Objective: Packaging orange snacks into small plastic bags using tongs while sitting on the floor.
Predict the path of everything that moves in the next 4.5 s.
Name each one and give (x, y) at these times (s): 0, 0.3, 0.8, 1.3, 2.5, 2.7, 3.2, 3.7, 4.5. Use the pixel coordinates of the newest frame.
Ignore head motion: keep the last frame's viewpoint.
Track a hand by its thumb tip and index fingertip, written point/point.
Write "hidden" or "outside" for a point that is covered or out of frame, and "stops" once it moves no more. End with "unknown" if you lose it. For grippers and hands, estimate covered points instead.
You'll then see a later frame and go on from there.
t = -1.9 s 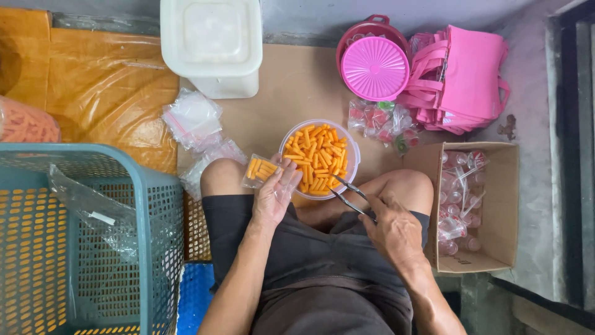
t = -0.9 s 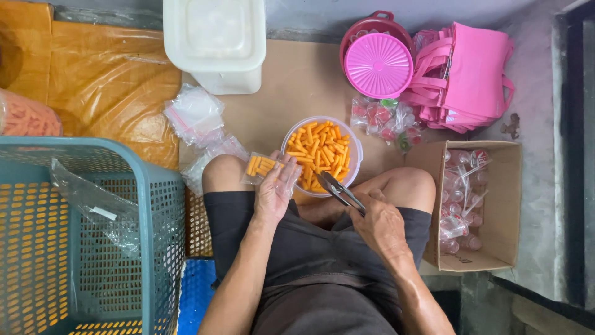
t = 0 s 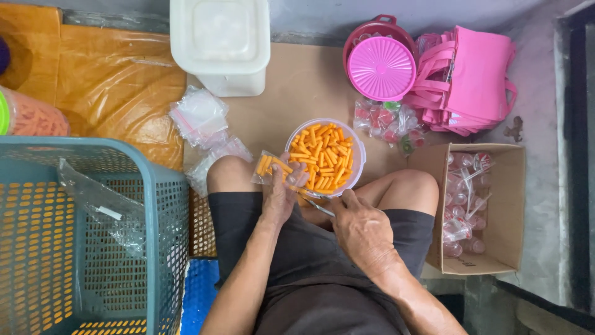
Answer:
metal tongs: (318, 205) (317, 202) (323, 210) (327, 208) (349, 213) (349, 211) (337, 195) (338, 191) (327, 194)
left hand: (271, 162)/(285, 153) (277, 167)/(290, 153) (286, 178)/(298, 156) (289, 168)/(295, 154) (292, 169)/(291, 157) (288, 168)/(291, 156) (279, 160)/(285, 152) (266, 165)/(284, 150) (280, 166)/(289, 151)
right hand: (332, 218)/(336, 211) (324, 223)/(329, 201) (326, 224)/(324, 199) (328, 225)/(332, 200) (355, 234)/(360, 213) (355, 234)/(361, 211) (341, 212)/(350, 198) (345, 207)/(352, 198) (346, 209)/(346, 204)

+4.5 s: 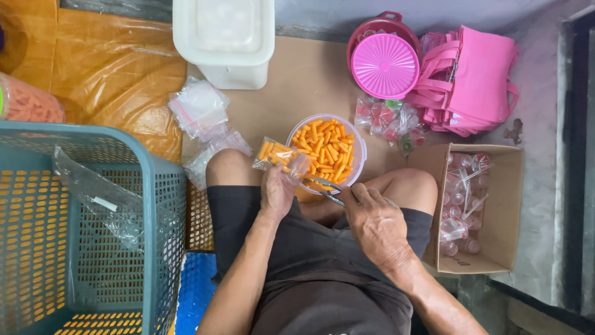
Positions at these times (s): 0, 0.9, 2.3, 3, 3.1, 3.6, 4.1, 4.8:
metal tongs: (329, 191) (340, 199) (329, 203) (331, 203) (336, 204) (321, 200) (332, 202) (357, 191)
left hand: (282, 161)/(291, 146) (294, 166)/(293, 149) (298, 165)/(291, 147) (296, 165)/(291, 148) (297, 166)/(291, 148) (295, 165)/(294, 150) (286, 159)/(290, 148) (296, 160)/(280, 148)
right hand: (348, 206)/(347, 201) (349, 216)/(352, 198) (333, 219)/(335, 198) (337, 221)/(339, 199) (341, 220)/(342, 200) (320, 214)/(325, 196) (335, 219)/(340, 200) (361, 208)/(368, 192)

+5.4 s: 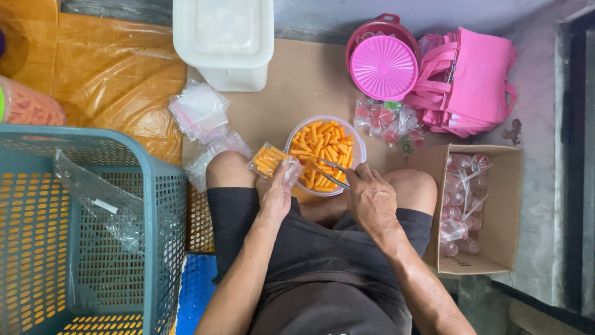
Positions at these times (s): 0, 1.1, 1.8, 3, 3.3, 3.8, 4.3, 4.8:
metal tongs: (333, 173) (314, 189) (321, 164) (315, 187) (319, 189) (345, 174) (325, 162) (327, 163)
right hand: (349, 192)/(351, 180) (336, 199)/(330, 193) (342, 182)/(341, 172) (344, 198)/(335, 188) (341, 199)/(336, 191) (354, 195)/(358, 184) (337, 177)/(338, 168) (337, 182)/(341, 164)

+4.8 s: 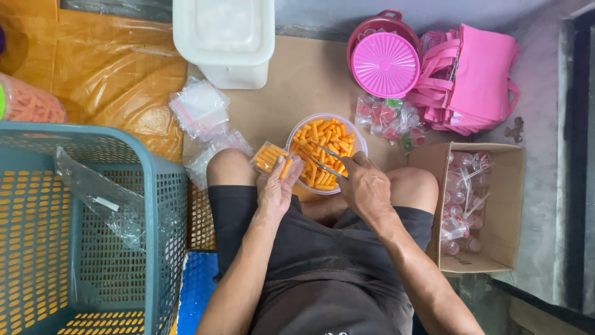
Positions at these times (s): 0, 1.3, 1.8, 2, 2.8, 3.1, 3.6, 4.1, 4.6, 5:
metal tongs: (328, 161) (317, 195) (320, 201) (317, 201) (337, 160) (340, 163) (350, 166) stops
small clear bag of orange snacks: (275, 161) (275, 161) (278, 161) (277, 162) (267, 164) (288, 167) (329, 187) (348, 210) (351, 216) (352, 224)
left hand: (282, 154)/(286, 152) (287, 156)/(281, 151) (287, 157)/(280, 151) (286, 157)/(281, 151) (272, 158)/(276, 152) (296, 162)/(299, 152) (250, 192)/(306, 157) (353, 205)/(349, 197) (348, 208)/(343, 177) (351, 213)/(346, 181)
right hand: (338, 181)/(342, 162) (331, 209)/(331, 198) (333, 216)/(335, 200) (329, 216)/(331, 200) (334, 183)/(352, 157) (329, 188)/(353, 164) (362, 187)/(358, 184) (374, 201)/(380, 186) (371, 205)/(380, 194) (364, 207)/(375, 199)

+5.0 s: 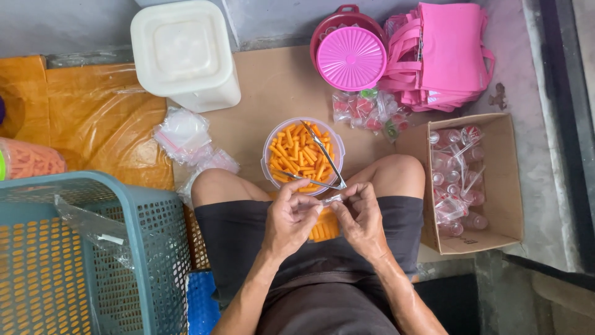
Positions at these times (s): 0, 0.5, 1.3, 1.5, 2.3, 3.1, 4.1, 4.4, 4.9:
small clear bag of orange snacks: (324, 221) (321, 222) (314, 223) (313, 222) (314, 225) (316, 224) (358, 157) (358, 157) (370, 145)
left hand: (319, 211)/(310, 181) (319, 215)/(314, 182) (310, 219)/(307, 198) (306, 218)/(300, 214) (309, 209)/(307, 214) (306, 193)/(313, 195) (243, 174)/(245, 173) (242, 175)/(246, 173) (236, 174)/(239, 170)
right hand: (334, 203)/(343, 194) (329, 208)/(340, 200) (315, 221)/(323, 209) (320, 219)/(329, 213) (330, 211)/(338, 208) (337, 193)/(323, 199) (314, 196)/(326, 173) (377, 135)/(376, 138) (354, 127)/(365, 133)

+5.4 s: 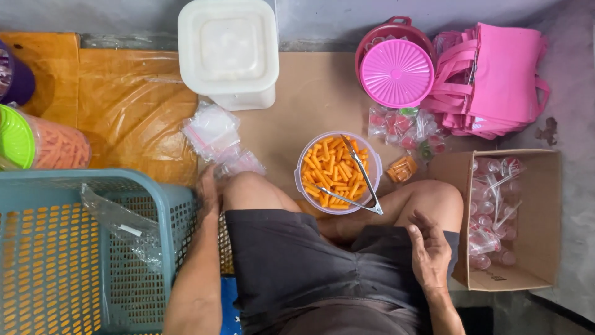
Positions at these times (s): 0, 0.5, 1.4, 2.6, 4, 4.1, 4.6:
metal tongs: (357, 183) (357, 183) (357, 183) (358, 192) (369, 205) (364, 189) (350, 173)
small empty clear plastic bag: hidden hidden (331, 234) (285, 199) (270, 201) stops
left hand: (220, 172)/(220, 163) (220, 169)/(219, 170) (321, 231)/(311, 202) (292, 191)/(289, 194) (269, 180)/(274, 177) stops
right hand: (412, 226)/(417, 212) (402, 217)/(408, 204) (349, 238)/(354, 225) (361, 214)/(376, 192) (377, 229)/(385, 210) (373, 214)/(380, 202) (364, 195)/(368, 188)

